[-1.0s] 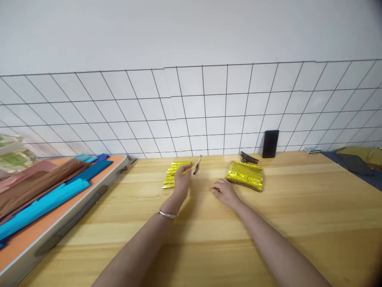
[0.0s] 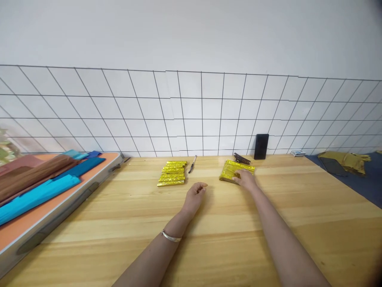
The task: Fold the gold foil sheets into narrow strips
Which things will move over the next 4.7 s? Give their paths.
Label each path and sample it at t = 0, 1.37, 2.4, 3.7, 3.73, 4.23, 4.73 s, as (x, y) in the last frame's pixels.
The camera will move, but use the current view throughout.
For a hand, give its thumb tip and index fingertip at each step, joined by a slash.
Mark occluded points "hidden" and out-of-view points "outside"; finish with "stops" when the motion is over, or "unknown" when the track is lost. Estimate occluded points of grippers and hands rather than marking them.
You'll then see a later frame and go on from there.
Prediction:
gold foil sheet with tan paper backing: (236, 171) (236, 171) hidden (226, 165) (224, 170) (217, 200) (216, 194)
left hand: (205, 189)/(207, 186) (207, 190)/(209, 188) (207, 191)/(209, 189) (204, 187)/(198, 176) (204, 187)/(196, 175) (205, 185)/(203, 180) (205, 186)/(200, 179)

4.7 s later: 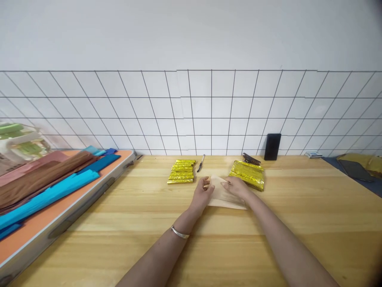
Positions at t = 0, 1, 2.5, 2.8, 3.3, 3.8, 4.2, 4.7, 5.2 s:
gold foil sheet with tan paper backing: (227, 195) (224, 216) (228, 220) (224, 220) (226, 219) (222, 220) (218, 216) stops
left hand: (214, 185)/(210, 178) (205, 245)/(213, 234) (226, 227)/(220, 201) (228, 232)/(219, 201) (229, 235)/(223, 204) (219, 253)/(222, 218) (213, 251)/(219, 218) (209, 239)/(217, 217) (207, 232)/(216, 219)
right hand: (223, 183)/(224, 186) (214, 193)/(215, 192) (204, 200)/(202, 194) (214, 208)/(214, 193) (229, 231)/(227, 207) (230, 240)/(226, 209) (230, 238)/(224, 209) (233, 227)/(227, 211) (234, 235)/(227, 215)

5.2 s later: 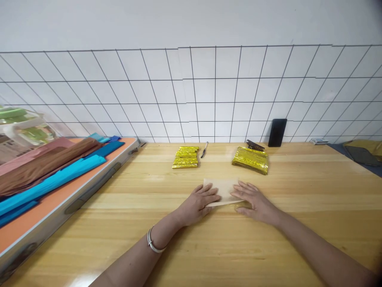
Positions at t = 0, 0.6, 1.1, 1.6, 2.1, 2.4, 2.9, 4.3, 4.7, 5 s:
left hand: (214, 208)/(222, 198) (212, 221)/(222, 206) (208, 204)/(216, 198) (209, 201)/(209, 206) (206, 201)/(204, 204) (206, 199)/(206, 202) (206, 196)/(205, 200) (228, 229)/(228, 204) stops
right hand: (239, 212)/(232, 194) (244, 211)/(232, 205) (241, 203)/(234, 200) (241, 197)/(238, 200) (240, 197)/(237, 199) (239, 196)/(235, 196) (241, 197)/(237, 183) (240, 195)/(235, 184) (241, 193)/(238, 181) (241, 191)/(237, 182)

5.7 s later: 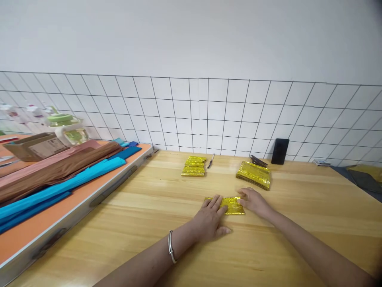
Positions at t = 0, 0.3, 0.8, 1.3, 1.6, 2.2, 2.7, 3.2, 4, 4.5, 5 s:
gold foil sheet with tan paper backing: (229, 206) (229, 203) (225, 199) (225, 198) (226, 195) (223, 189) (223, 190) (223, 190) (223, 195) (223, 197) (225, 198)
left hand: (231, 233)/(228, 207) (224, 203)/(226, 202) (218, 195)/(217, 195) (218, 193)/(218, 196) (218, 191)/(218, 192) (212, 183)/(209, 182) (210, 181)/(208, 184) (210, 181)/(208, 185) (211, 187)/(209, 191) (211, 190)/(212, 190) (218, 197)/(219, 200)
right hand: (241, 201)/(238, 193) (236, 199)/(236, 195) (233, 195)/(232, 190) (233, 191)/(233, 193) (235, 187)/(237, 191) (238, 184)/(242, 190) (237, 184)/(243, 191) (237, 185)/(244, 192) (235, 190)/(240, 195) stops

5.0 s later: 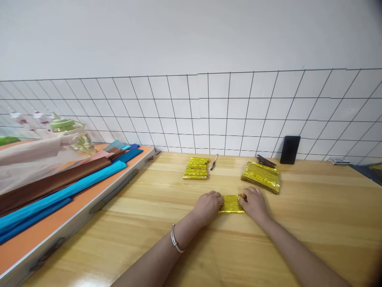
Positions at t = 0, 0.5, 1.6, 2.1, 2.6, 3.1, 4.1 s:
gold foil sheet with tan paper backing: (229, 204) (231, 203) (222, 208) (223, 206) (228, 205) stops
left hand: (221, 204)/(222, 207) (229, 216)/(232, 201) (211, 239)/(217, 213) (217, 213)/(218, 214) (232, 227)/(232, 201) (227, 241)/(232, 214) (223, 234)/(230, 215)
right hand: (241, 197)/(245, 200) (244, 196)/(242, 191) unknown

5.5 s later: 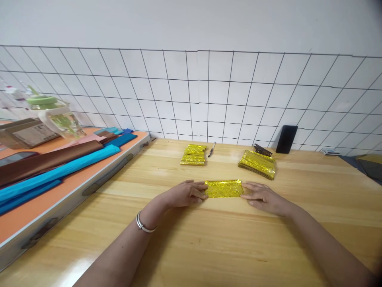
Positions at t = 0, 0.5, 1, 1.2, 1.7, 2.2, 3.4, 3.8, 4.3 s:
gold foil sheet with tan paper backing: (223, 189) (224, 189) (225, 188) (225, 188) (225, 188) (226, 188) (225, 181) stops
left hand: (201, 201)/(210, 200) (199, 201)/(201, 203) (213, 199)/(210, 200) (213, 200)/(217, 199) (218, 203)/(224, 200) (209, 204)/(215, 204) (211, 198)/(208, 194) (222, 200)/(224, 187) (226, 207)/(228, 191)
right hand: (251, 204)/(243, 197) (253, 205)/(244, 197) (246, 201)/(241, 199) (240, 203)/(233, 197) (234, 208)/(229, 197) (250, 202)/(241, 196) (252, 200)/(244, 191) (249, 199)/(242, 190) (237, 201)/(231, 187)

